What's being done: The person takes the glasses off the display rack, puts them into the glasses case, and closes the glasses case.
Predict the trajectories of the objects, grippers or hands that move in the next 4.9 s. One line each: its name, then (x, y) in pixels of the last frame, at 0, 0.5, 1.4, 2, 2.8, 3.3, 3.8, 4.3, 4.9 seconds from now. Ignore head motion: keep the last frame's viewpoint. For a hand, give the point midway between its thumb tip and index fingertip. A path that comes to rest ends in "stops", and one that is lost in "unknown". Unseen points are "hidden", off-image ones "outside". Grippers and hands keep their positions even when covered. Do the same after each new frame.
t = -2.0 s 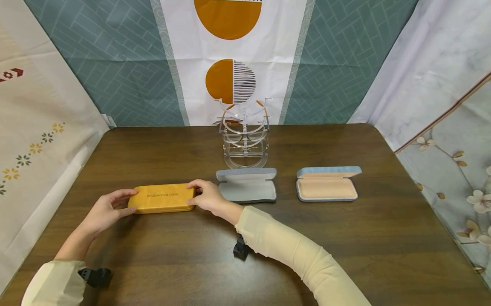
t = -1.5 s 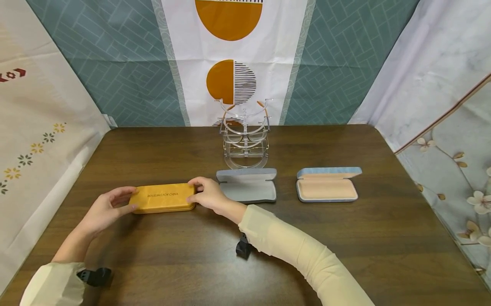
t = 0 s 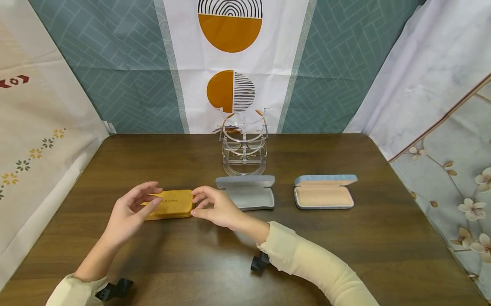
left hand: (157, 193) (166, 196) (191, 195) (197, 185) (200, 165) (204, 156) (207, 146) (210, 139) (217, 134)
right hand: (189, 204) (203, 202) (232, 193) (248, 180) (264, 161) (266, 151) (267, 142) (267, 136) (265, 134)

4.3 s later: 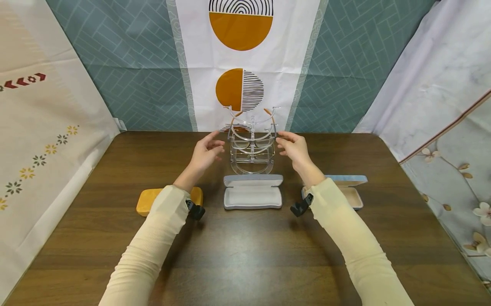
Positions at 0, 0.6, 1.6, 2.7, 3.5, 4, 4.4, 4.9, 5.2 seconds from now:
gray-framed glasses with orange temple tips: (252, 138) (252, 138) (252, 137) (251, 142) (251, 149) (250, 153) (250, 156) (250, 162) (251, 166)
left hand: (219, 138) (225, 133) (226, 133) (226, 137) (224, 143) (223, 147) (221, 151) (220, 157) (220, 161)
right hand: (275, 135) (274, 133) (273, 131) (274, 134) (274, 140) (274, 145) (275, 148) (277, 153) (277, 157)

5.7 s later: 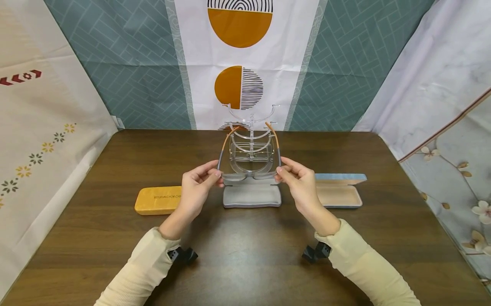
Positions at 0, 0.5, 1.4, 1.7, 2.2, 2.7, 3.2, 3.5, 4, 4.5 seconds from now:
gray-framed glasses with orange temple tips: (249, 172) (250, 177) (251, 188) (251, 189) stops
left hand: (217, 167) (217, 174) (219, 186) (219, 188) (220, 190) (220, 190) (223, 190) (223, 191) (224, 192) (226, 194)
right hand: (276, 163) (278, 168) (278, 179) (278, 181) unknown

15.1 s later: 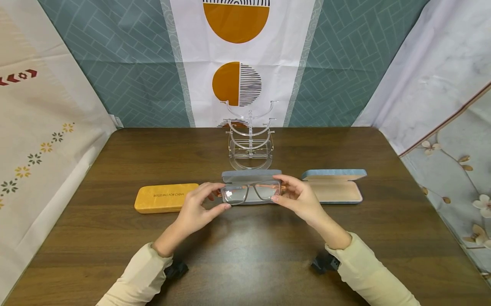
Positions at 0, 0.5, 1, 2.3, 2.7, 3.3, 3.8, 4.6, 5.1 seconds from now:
left hand: (226, 197) (226, 197) (226, 194) (229, 191) (229, 192) (230, 194) (227, 194) (219, 187) (218, 174)
right hand: (272, 188) (271, 193) (272, 192) (270, 191) (269, 192) (269, 192) (271, 191) (278, 186) (279, 174)

